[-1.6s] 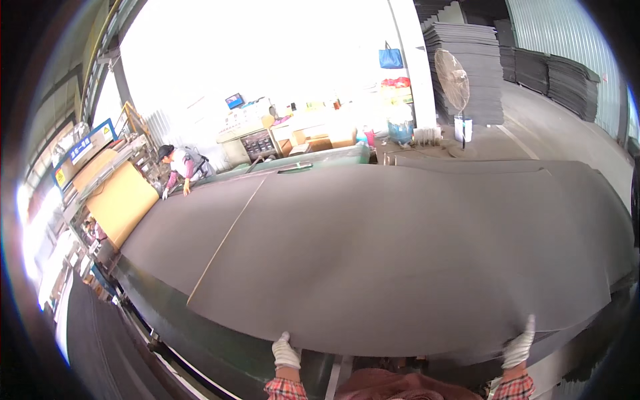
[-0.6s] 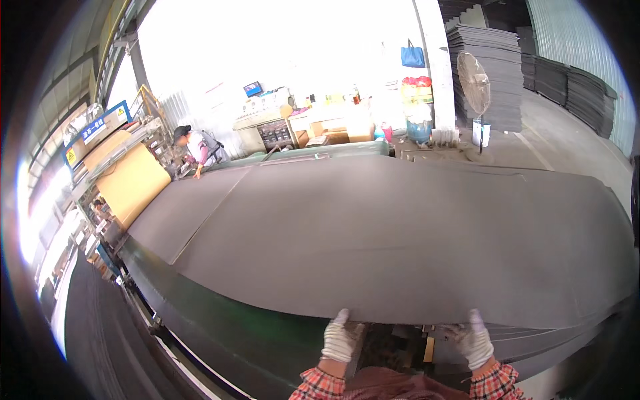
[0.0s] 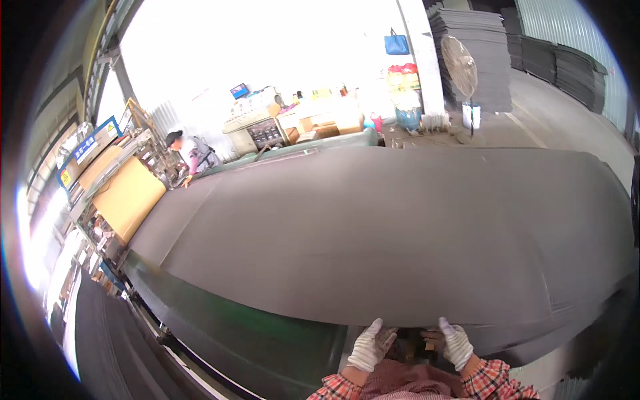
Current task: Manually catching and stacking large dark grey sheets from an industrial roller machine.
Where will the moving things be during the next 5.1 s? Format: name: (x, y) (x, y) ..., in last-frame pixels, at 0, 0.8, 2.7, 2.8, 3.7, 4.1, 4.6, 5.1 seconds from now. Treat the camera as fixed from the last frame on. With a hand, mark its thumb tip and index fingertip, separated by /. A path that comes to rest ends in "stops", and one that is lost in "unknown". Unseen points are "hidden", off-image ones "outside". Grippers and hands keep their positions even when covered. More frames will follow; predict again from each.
large dark grey sheet: (340, 235) (348, 236) (190, 218) stops
large dark grey sheet: (580, 230) (580, 230) (429, 241) (417, 244) (381, 222) (362, 225) (339, 235) (347, 232)
left hand: (376, 320)/(382, 319) (330, 316)/(335, 319) (273, 320)/(273, 321) (280, 325)/(279, 324) (280, 296)/(281, 295) (339, 296)/(345, 294) (297, 311)/(301, 315) (337, 316)/(340, 317)
right hand: (448, 318)/(438, 321) (429, 327)/(438, 312) (547, 310)/(537, 306) (535, 311)/(527, 306) (492, 280)/(497, 260) (430, 297)/(425, 278) (517, 292)/(508, 288) (492, 301)/(474, 300)

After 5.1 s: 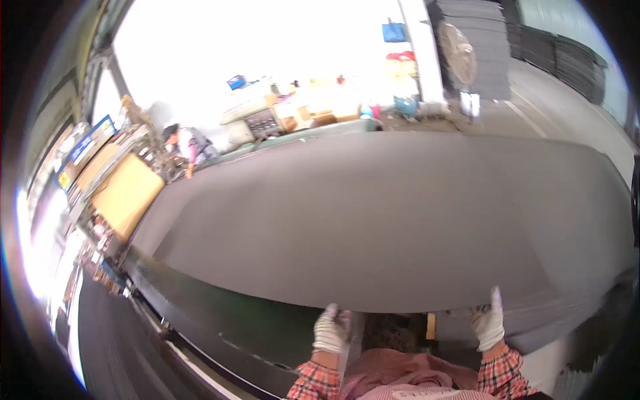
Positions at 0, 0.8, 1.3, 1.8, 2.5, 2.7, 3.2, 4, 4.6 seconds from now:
large dark grey sheet: (340, 220) (330, 218) (172, 214) stops
large dark grey sheet: (580, 215) (580, 215) (540, 188) (561, 194) (407, 232) (386, 227) (372, 210) (357, 214) (336, 217)
left hand: (333, 306)/(337, 306) (282, 310)/(286, 313) (410, 309)/(413, 310) (456, 259)/(437, 245) (300, 317)/(301, 313) (293, 311)/(295, 308) (311, 285)/(313, 285) (324, 293)/(330, 288) (313, 294)/(319, 291)
right hand: (491, 289)/(473, 288) (454, 308)/(456, 284) (487, 271)/(488, 271) (564, 287)/(565, 288) (514, 296)/(507, 291) (515, 285)/(506, 283) (509, 263)/(508, 259) (506, 270)/(498, 272) (514, 280)/(497, 277)

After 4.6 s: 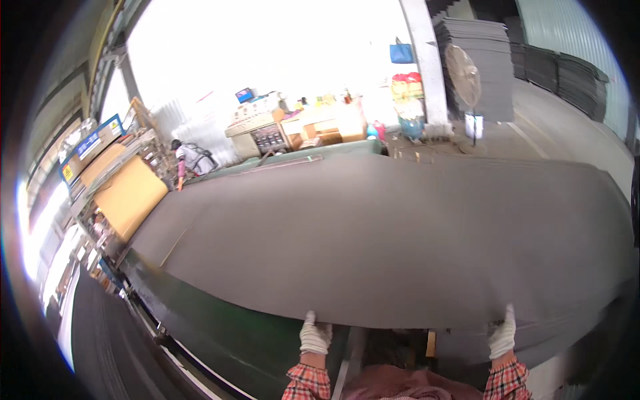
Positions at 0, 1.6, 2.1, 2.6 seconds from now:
large dark grey sheet: (340, 240) (246, 226) stops
large dark grey sheet: (585, 235) (522, 223) (496, 226) (396, 255)
left hand: (313, 312)/(319, 310) (455, 336)/(453, 322) (398, 253)/(392, 269) (280, 328)/(281, 326)
right hand: (511, 303)/(494, 300) (480, 301)/(482, 296) (593, 289)/(583, 294) (499, 332)/(504, 318)

